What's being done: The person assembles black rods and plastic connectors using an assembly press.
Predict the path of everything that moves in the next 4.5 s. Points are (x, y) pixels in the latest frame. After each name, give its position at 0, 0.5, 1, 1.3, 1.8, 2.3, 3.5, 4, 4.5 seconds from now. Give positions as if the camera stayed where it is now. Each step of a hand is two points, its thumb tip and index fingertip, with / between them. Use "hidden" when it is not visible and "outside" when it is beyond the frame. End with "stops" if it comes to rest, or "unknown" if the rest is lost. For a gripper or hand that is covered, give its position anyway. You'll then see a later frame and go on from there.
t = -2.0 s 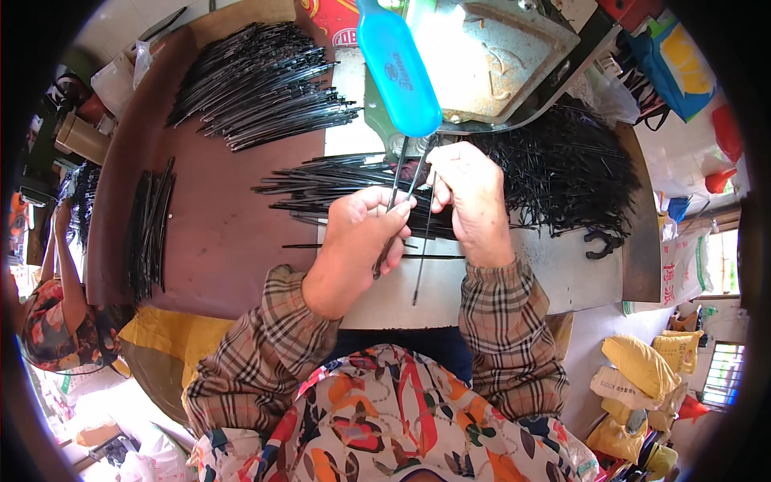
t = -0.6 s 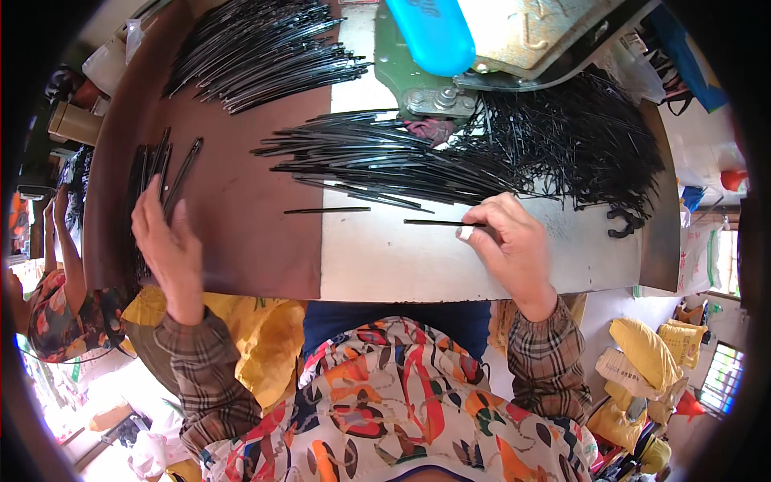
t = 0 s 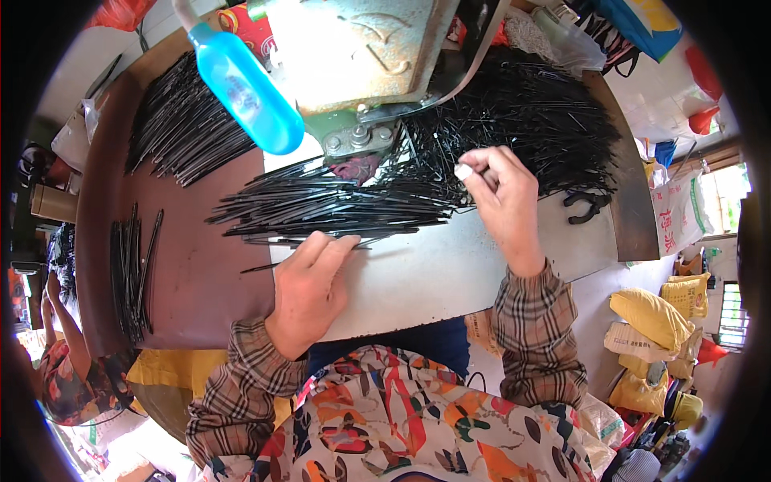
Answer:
short black rod: (367, 249) (316, 239) (356, 185) (339, 184) (340, 184) (341, 184) (336, 151) hidden hidden
left hand: (339, 265)/(354, 239) (326, 246)/(330, 229) (354, 198)/(359, 192) (345, 196)/(350, 180) (343, 195)/(344, 178) (344, 200)/(346, 180) (332, 159)/(338, 138) (331, 157)/(340, 144) (344, 159)/(340, 148)
right hand: (462, 170)/(468, 162) (469, 137)/(472, 135) (394, 181)/(388, 174) (376, 181)/(365, 175) (377, 167)/(367, 165) (376, 173)/(372, 173) (378, 142)/(370, 144) (383, 151)/(379, 156) (388, 150)/(383, 150)

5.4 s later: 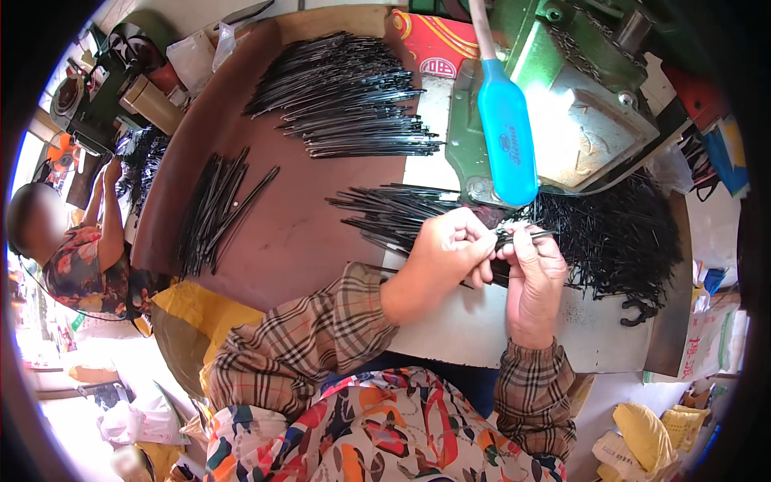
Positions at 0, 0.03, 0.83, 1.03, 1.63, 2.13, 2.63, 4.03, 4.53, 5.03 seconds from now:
short black rod: (518, 239) (519, 238) (504, 253) (504, 242) (501, 244) (502, 241) (506, 227) (518, 226) stops
long black rod with connector: hidden hidden (431, 144) (461, 207) (472, 219) (475, 218) (481, 202) hidden hidden hidden
left hand: (495, 242)/(492, 245) (495, 249)/(491, 252) (418, 159)/(432, 153) (465, 212)/(476, 202) (472, 225)/(481, 208) (475, 226)/(484, 206) (479, 202)/(484, 190) (467, 228)/(494, 186) (471, 223)/(497, 188) (465, 225)/(499, 189)
right hand: (526, 238)/(522, 228) (523, 238)/(520, 230) (503, 232)/(496, 223) (502, 222)/(495, 213) (502, 223)/(495, 217) (502, 217)/(496, 224) (510, 199)/(504, 208) (512, 200)/(507, 213) (515, 203)/(509, 210) (512, 205)/(509, 216)

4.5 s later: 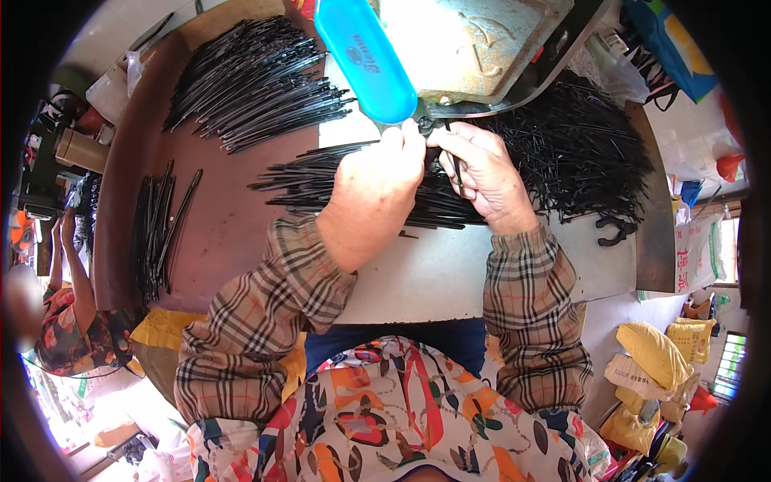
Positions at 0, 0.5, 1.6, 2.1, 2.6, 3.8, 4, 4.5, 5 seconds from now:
short black rod: (454, 163) (453, 164) (462, 143) (465, 142) (466, 127) (472, 128) (470, 125) (427, 213) hidden
long black rod with connector: hidden hidden (408, 149) (412, 145) (428, 120) (435, 120) (432, 117) (404, 204) (350, 218)
left hand: (397, 170)/(415, 126) (391, 173)/(417, 126) (378, 156)/(372, 170) (392, 154)/(386, 148) (393, 120)/(388, 141) (399, 112)/(402, 123) (393, 109)/(393, 127) (383, 193)/(380, 189) (335, 186)/(361, 200)
right hand: (440, 137)/(436, 146) (437, 139)/(437, 153) (454, 134)/(448, 134) (462, 131)/(461, 134) (462, 115)/(460, 115) (472, 115)/(468, 116) (468, 115)/(465, 115) (476, 217)/(477, 218) (539, 169)/(543, 164)

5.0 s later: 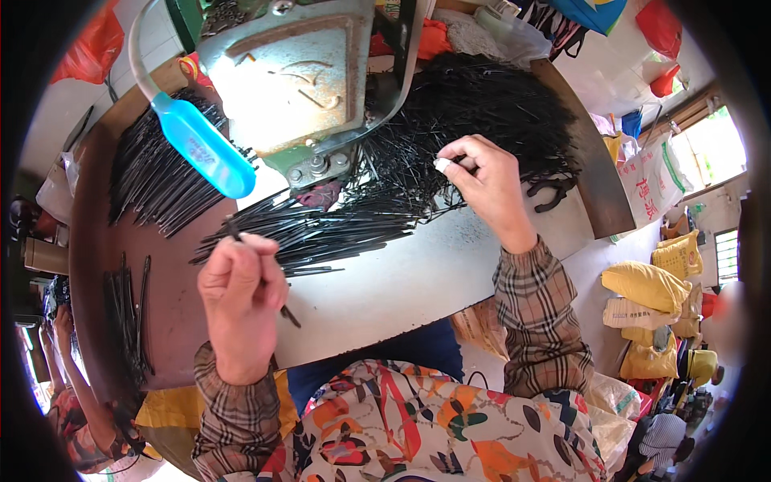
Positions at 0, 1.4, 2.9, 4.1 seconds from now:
short black rod: hidden (300, 244) (307, 221) (314, 198)
long black rod with connector: (263, 275) (293, 271) (296, 261) (307, 247)
thin black wire rod: hidden hidden (377, 258) (348, 252)
left hand: (241, 252)/(269, 255) (302, 240)/(305, 210) (312, 217)/(315, 195) (322, 197)/(323, 188)
right hand: (446, 162)/(449, 155) (385, 165)/(380, 155) (340, 203)/(336, 202) (325, 178)/(323, 188)

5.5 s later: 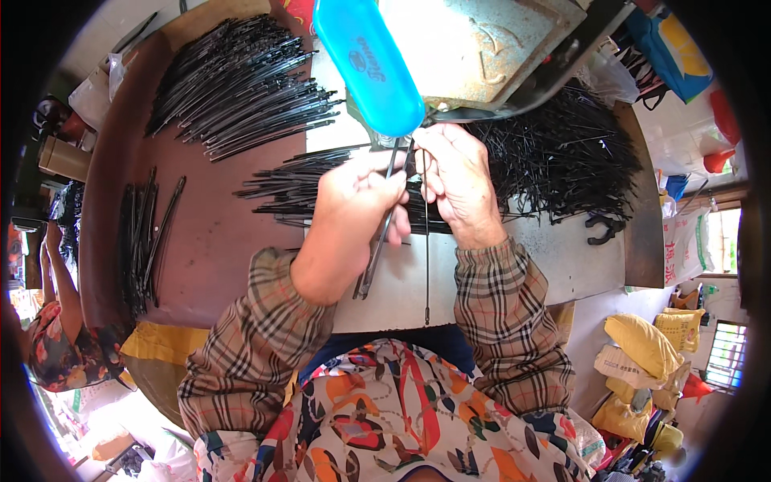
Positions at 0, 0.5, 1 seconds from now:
short black rod: (404, 169) (399, 185) (399, 181)
long black rod with connector: (381, 217) (379, 207) (381, 201)
thin black wire rod: (426, 231) (400, 230) (400, 220)
left hand: (402, 181)/(413, 173) (392, 217)/(396, 210) (396, 203)/(401, 194)

